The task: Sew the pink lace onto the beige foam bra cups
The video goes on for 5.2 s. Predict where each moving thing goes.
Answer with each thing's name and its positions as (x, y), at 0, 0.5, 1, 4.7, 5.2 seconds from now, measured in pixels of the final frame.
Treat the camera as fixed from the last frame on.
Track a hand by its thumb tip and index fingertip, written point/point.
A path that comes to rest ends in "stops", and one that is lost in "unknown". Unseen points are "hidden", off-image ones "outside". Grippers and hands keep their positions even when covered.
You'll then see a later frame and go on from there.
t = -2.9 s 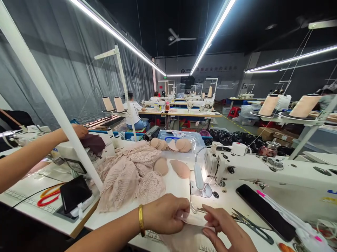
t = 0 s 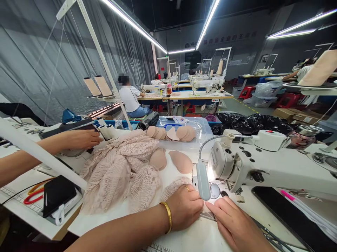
pink lace piece: (178, 188) (183, 177) (184, 175) (220, 248) (218, 238)
beige foam bra cup: (158, 160) (158, 160) (158, 160) (214, 232) (216, 224)
right hand: (220, 213)/(206, 203) (219, 206)/(207, 193) (220, 206)/(207, 194) (220, 232)/(213, 233) (223, 208)/(212, 211)

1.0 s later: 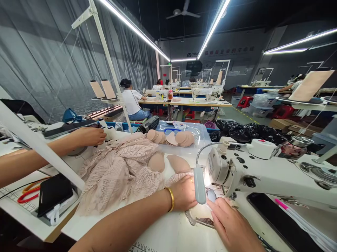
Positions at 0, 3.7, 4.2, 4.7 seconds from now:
pink lace piece: (182, 180) outside (213, 244) (219, 237)
beige foam bra cup: (156, 162) (209, 239) (212, 231) (213, 225)
right hand: (216, 212)/(204, 200) (215, 237)/(208, 239) (218, 214)/(208, 217) (221, 210)/(210, 204)

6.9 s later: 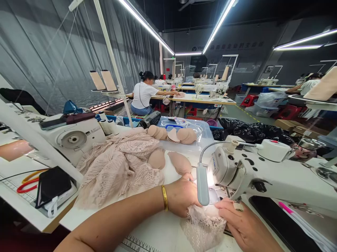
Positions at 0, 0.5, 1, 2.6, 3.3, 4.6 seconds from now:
pink lace piece: (204, 224) (204, 221) (203, 218) (211, 210) stops
beige foam bra cup: (209, 212) (208, 211) (206, 210) (210, 209) (209, 205) (211, 204)
right hand: (228, 217)/(222, 221) (232, 206)/(223, 198) (228, 214)/(218, 207) (219, 211)/(210, 204) (217, 208)/(209, 194) (227, 203)/(223, 195)

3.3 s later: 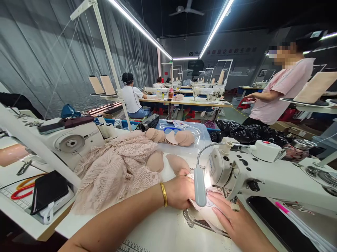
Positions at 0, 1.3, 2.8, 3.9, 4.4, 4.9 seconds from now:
pink lace piece: (208, 209) (210, 209) (192, 177) (192, 173) stops
pink lace piece: (145, 182) (145, 182) (145, 182) (129, 210) (132, 240) outside
beige foam bra cup: (207, 206) (209, 205) (192, 178) (192, 174) stops
right hand: (216, 210)/(207, 196) (225, 204)/(221, 197) (215, 217)/(208, 214) unknown

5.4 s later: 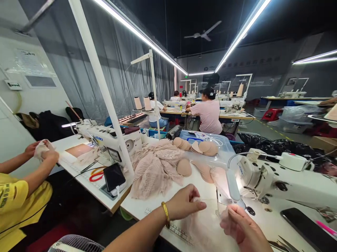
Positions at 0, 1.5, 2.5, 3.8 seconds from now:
pink lace piece: (208, 225) (218, 203) (208, 190) (209, 181)
left hand: (204, 200)/(196, 193) (209, 197)/(203, 193) (226, 211)/(222, 211) unknown
right hand: (228, 206)/(224, 215) (239, 220)/(234, 217) (249, 219)/(236, 218) (247, 215)/(234, 203)

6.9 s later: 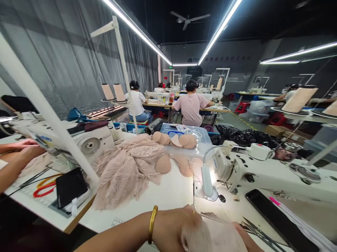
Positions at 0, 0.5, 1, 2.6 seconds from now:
pink lace piece: (213, 235) (204, 226) (206, 221) (210, 215)
beige foam bra cup: (203, 235) (209, 218) (209, 214) (212, 207)
left hand: outside (198, 227)/(199, 225) (201, 223)/(198, 216) (197, 202)/(199, 202)

